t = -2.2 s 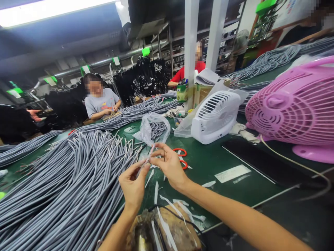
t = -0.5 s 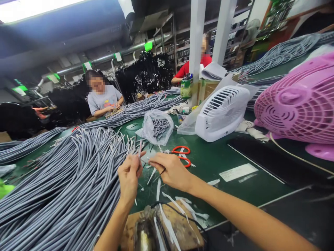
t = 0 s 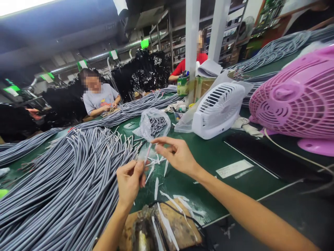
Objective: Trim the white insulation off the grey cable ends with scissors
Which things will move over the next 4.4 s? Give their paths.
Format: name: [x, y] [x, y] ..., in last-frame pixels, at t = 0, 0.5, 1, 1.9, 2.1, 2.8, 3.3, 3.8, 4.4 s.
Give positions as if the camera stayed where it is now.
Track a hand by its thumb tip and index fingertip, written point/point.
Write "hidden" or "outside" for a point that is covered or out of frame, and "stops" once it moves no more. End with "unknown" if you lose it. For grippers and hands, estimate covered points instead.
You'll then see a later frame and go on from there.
grey cable: [146, 158] [145, 166] [142, 166] [143, 163] [145, 167] [153, 161] [152, 160] [140, 157] [143, 167]
thin metal pick: hidden [178, 168] [176, 191] hidden hidden hidden hidden hidden hidden
left hand: [143, 159]/[149, 168] [139, 159]/[145, 166] [141, 163]/[141, 158] [138, 165]/[143, 152] [149, 165]/[141, 152] [150, 163]/[140, 174] [150, 163]/[143, 147] [138, 159]/[141, 156] [134, 156]/[135, 162]
right hand: [154, 146]/[151, 145] [155, 158]/[154, 160] [156, 173]/[152, 178] [148, 163]/[152, 168] [152, 155]/[154, 161] [163, 136]/[165, 136] [152, 153]/[148, 142] [152, 153]/[154, 146] [145, 166]/[145, 175]

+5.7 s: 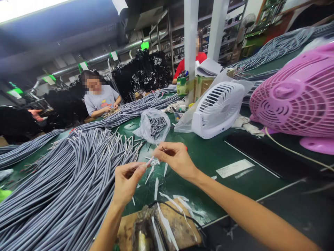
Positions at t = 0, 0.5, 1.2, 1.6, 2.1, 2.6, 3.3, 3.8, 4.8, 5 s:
grey cable: [148, 162] [145, 160] [142, 162] [145, 163] [141, 170] [153, 178] [147, 172] [149, 169] [147, 161] [132, 156]
thin metal pick: hidden hidden hidden hidden hidden hidden [158, 151] [165, 148] [167, 139] [153, 165]
left hand: [148, 165]/[151, 167] [144, 163]/[148, 160] [140, 162]/[146, 162] [143, 166]/[148, 160] [144, 167]/[145, 158] [153, 171]/[156, 165] [151, 169]/[155, 170] [150, 168]/[155, 173] [144, 164]/[151, 157] [126, 152]/[137, 152]
right hand: [151, 153]/[155, 160] [151, 153]/[149, 156] [150, 164]/[151, 179] [151, 163]/[151, 176] [148, 164]/[152, 181] unknown

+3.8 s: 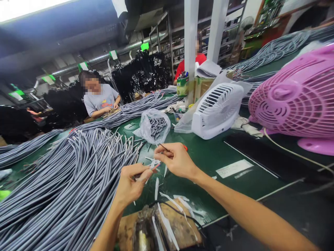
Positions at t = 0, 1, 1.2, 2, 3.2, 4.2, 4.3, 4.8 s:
red-handled scissors: [185, 148] [185, 148] [185, 148] [185, 148] [161, 144] [158, 151] [160, 152] [157, 159]
grey cable: [150, 169] [147, 161] [133, 156] [147, 160] [125, 151] [146, 160] [149, 161] [144, 159]
thin metal pick: [165, 148] [168, 139] [154, 164] [157, 159] [160, 181] stops
left hand: [151, 167]/[155, 173] [145, 164]/[152, 157] [127, 152]/[137, 152] [146, 162]/[151, 156] [128, 152]/[131, 157] [151, 163]/[149, 165] [154, 164]/[152, 164] [147, 160]/[150, 159]
right hand: [155, 155]/[156, 159] [158, 145]/[159, 148] [147, 167]/[149, 172] [153, 159]/[147, 165] [162, 147]/[162, 147] [145, 154]/[156, 151] [145, 155]/[157, 153] [144, 160]/[155, 159]

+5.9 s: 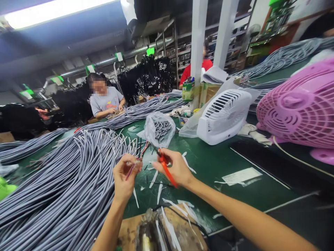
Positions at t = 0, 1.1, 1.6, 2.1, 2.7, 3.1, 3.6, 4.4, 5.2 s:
red-handled scissors: [163, 164] [161, 166] [172, 165] [177, 160] stops
grey cable: [138, 160] [137, 159] [107, 232] outside hidden hidden hidden hidden hidden
grey cable: hidden hidden hidden hidden [134, 159] [153, 165] [153, 166] [148, 164] [150, 165]
left hand: [141, 163]/[138, 166] [145, 159]/[141, 150] unknown
right hand: [150, 163]/[160, 164] [156, 159]/[161, 166] [171, 159]/[170, 159] [160, 185]/[157, 186] [155, 164]/[153, 165] [152, 154]/[155, 162] [151, 156]/[155, 166] [153, 164]/[156, 176] [152, 163]/[158, 178]

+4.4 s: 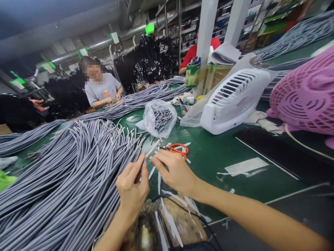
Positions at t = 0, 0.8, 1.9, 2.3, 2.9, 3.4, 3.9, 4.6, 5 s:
left hand: [145, 163]/[148, 155] [146, 164]/[150, 156] [145, 162]/[148, 157] [145, 163]/[148, 158] [144, 162]/[147, 156] [139, 157]/[145, 159] [145, 163]/[149, 158] [143, 159]/[147, 166] [141, 156]/[140, 165]
right hand: [151, 157]/[155, 169] [150, 156]/[157, 171] [149, 156]/[155, 169] [150, 162]/[148, 170] [150, 156]/[151, 168] [149, 156]/[158, 169] [149, 157]/[156, 171] [150, 155]/[152, 162] [147, 172]/[150, 182]

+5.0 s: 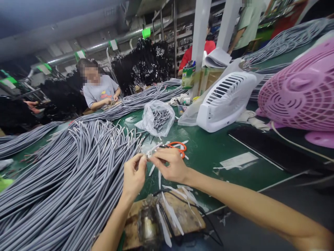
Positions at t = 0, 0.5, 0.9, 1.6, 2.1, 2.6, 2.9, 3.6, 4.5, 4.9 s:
grey cable: [147, 155] [146, 152] [145, 150] [146, 153] [145, 154] [137, 147] [140, 148] [145, 152] [148, 156] [145, 152]
thin metal pick: hidden [158, 153] hidden hidden hidden hidden [162, 158] [164, 157] [168, 162] hidden
left hand: [143, 152]/[142, 161] [148, 153]/[144, 163] [146, 153]/[147, 155] [144, 154]/[146, 156] [147, 157]/[147, 154] [138, 150]/[136, 148] [142, 153]/[140, 156] [146, 156]/[144, 154] [143, 157]/[147, 157] [145, 152]/[144, 163]
right hand: [150, 165]/[153, 175] [149, 150]/[147, 154] [160, 137]/[158, 142] [152, 151]/[155, 161] [152, 153]/[155, 163] [158, 179]/[157, 188] [152, 152]/[153, 162] [153, 152]/[153, 160] [157, 165]/[155, 173] [148, 150]/[153, 149]

